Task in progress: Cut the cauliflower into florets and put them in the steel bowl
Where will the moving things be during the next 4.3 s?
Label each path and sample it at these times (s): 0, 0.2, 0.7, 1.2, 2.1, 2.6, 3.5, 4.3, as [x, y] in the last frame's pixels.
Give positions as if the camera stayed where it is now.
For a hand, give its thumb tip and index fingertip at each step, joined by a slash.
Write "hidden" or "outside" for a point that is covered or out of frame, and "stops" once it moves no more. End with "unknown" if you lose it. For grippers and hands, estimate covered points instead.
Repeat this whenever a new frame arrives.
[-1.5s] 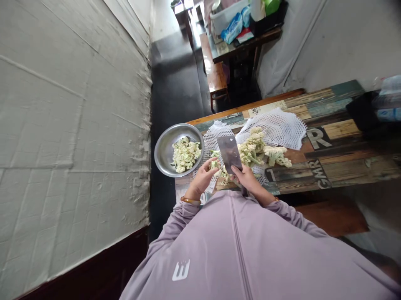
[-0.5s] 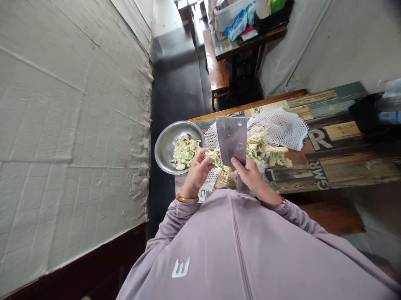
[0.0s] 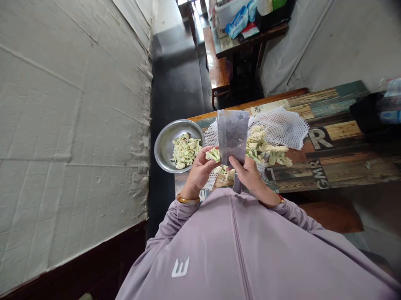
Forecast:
steel cleaver: [233, 138] [234, 139] [227, 144] [224, 147] [215, 150] [209, 153] [206, 159] [186, 153]
small cauliflower sprig: [214, 155] [213, 155] [212, 156] [212, 158] [210, 161] [207, 160] [202, 159] [189, 161]
right hand: [228, 157]/[226, 160] [230, 159]/[231, 165] [226, 162]/[228, 169] [226, 165]/[228, 171] [221, 168]/[218, 166] [217, 170]/[212, 163] [210, 168]/[204, 158] [196, 167]/[193, 164]

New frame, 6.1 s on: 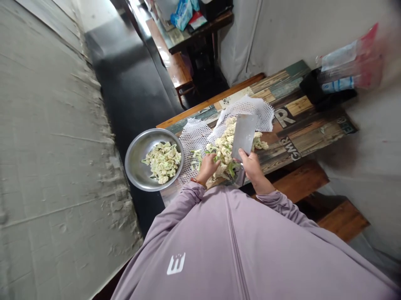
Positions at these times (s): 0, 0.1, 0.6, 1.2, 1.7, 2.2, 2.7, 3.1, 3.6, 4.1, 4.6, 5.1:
steel cleaver: [244, 138] [244, 138] [239, 138] [201, 147] [206, 161] [214, 149] [211, 156] [221, 151] [217, 160] [212, 153] [221, 142] [211, 146]
cauliflower branch with pale stem: [216, 160] [215, 159] [201, 160] [194, 167] [204, 176] [200, 168] [203, 173] [206, 172] [203, 171] [202, 168] [198, 166] [189, 169]
left hand: [220, 162]/[218, 159] [223, 163]/[220, 160] [204, 170]/[203, 163] [199, 175]/[200, 172] [202, 175]/[209, 169] [203, 169]/[199, 167] [206, 161]/[204, 161] [203, 167]/[207, 163] [205, 171]/[206, 163] [207, 174]/[200, 159] [198, 175]/[186, 157] [185, 174]/[176, 163]
right hand: [238, 149]/[235, 149] [240, 149]/[236, 149] [235, 150]/[232, 150] [205, 164]/[203, 164] [214, 172]/[216, 175] [223, 163]/[224, 164] [221, 169]/[214, 167] [223, 164]/[217, 163] [223, 172]/[218, 170] [218, 166]/[212, 160] [219, 157]/[216, 155] [210, 164]/[207, 165]

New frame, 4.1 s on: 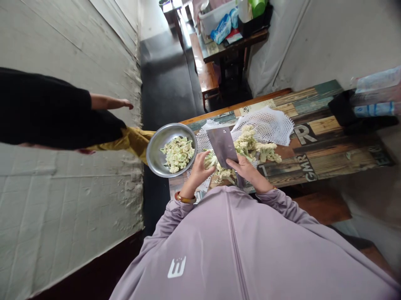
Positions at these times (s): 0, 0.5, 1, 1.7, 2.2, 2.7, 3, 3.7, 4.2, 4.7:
steel cleaver: [223, 148] [233, 141] [224, 143] [199, 166] [204, 167] [213, 168] [227, 176] [228, 148] [213, 141] [199, 140]
cauliflower branch with pale stem: [211, 162] [209, 158] [200, 160] [200, 171] [207, 171] [214, 172] [214, 171] [204, 173] [192, 173] [178, 168]
left hand: [215, 168]/[212, 153] [207, 165]/[200, 148] [196, 162]/[190, 152] [200, 161]/[200, 159] [208, 162]/[208, 158] [215, 167]/[214, 164] [213, 168]/[211, 166] [199, 170]/[207, 160] [190, 170]/[192, 166] [178, 174]/[177, 158]
right hand: [226, 161]/[222, 155] [229, 153]/[227, 152] [219, 158]/[217, 159] [213, 174]/[206, 166] [218, 173]/[211, 167] [222, 175]/[219, 173] [229, 178]/[227, 179] [226, 158]/[219, 161] [210, 152]/[210, 152] [196, 153]/[196, 152]

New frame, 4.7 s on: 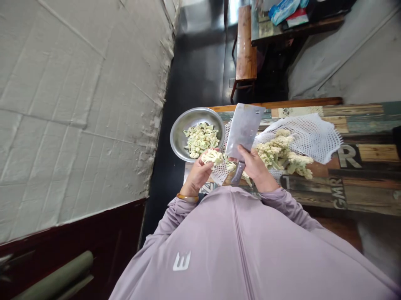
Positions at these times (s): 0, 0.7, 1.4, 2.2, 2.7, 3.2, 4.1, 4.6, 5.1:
steel cleaver: [244, 133] [199, 155] [187, 144] [200, 132] [208, 128] [202, 128] [183, 144] [189, 133] [204, 127]
cauliflower branch with pale stem: [212, 157] [201, 146] [193, 145] [185, 143] [178, 146] [174, 145] [186, 135] [188, 137] [190, 139]
left hand: [214, 163]/[211, 146] [199, 147]/[202, 139] [191, 146]/[189, 132] [187, 144]/[187, 135] [176, 146]/[180, 138] [172, 144]/[178, 139] [185, 140]/[184, 130] [187, 139]/[187, 129] [186, 139]/[188, 130]
right hand: [237, 146]/[234, 144] [216, 165]/[204, 151] [203, 159]/[193, 141] [198, 144]/[198, 147] [202, 139]/[205, 141] [199, 140]/[201, 143] [200, 158]/[188, 137] [199, 148]/[191, 134] [203, 141]/[203, 146]

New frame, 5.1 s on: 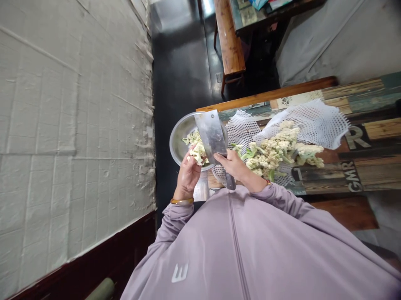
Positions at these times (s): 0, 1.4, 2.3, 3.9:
steel cleaver: [212, 137] [211, 146] [211, 142] [269, 137]
left hand: [195, 155]/[194, 143] [198, 154]/[199, 150] [194, 153]/[189, 151] [197, 150]/[191, 149]
right hand: [213, 154]/[214, 159] [215, 163]/[216, 167] [211, 159]/[209, 158] [261, 150]/[254, 147]

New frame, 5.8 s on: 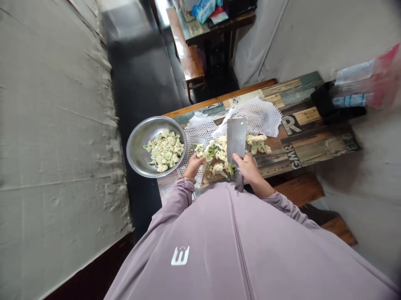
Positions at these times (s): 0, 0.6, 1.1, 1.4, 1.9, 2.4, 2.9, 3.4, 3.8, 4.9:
steel cleaver: [236, 142] [199, 165] [197, 169] [204, 171] [222, 150] [210, 148] [190, 157] [159, 175] [156, 166] [154, 168]
green-stemmed cauliflower cluster: [203, 152] [196, 164] [200, 161] [202, 163] [204, 161] [195, 165] [177, 167] [153, 170] [145, 175] [141, 175]
left hand: [206, 158]/[204, 156] [202, 168]/[199, 160] [207, 171]/[205, 163] [210, 174]/[208, 171] [205, 169]/[199, 153] [200, 171]/[194, 155] [179, 169]/[179, 158] [164, 175]/[166, 161] [158, 178]/[156, 163] [156, 175]/[159, 165]
right hand: [233, 154]/[230, 155] [214, 170]/[203, 163] [216, 173]/[205, 167] [219, 173]/[213, 170] [223, 163]/[221, 164] [211, 162]/[211, 165] [200, 171]/[192, 166] [184, 181]/[165, 171] [173, 180]/[162, 172] [164, 177]/[160, 174]

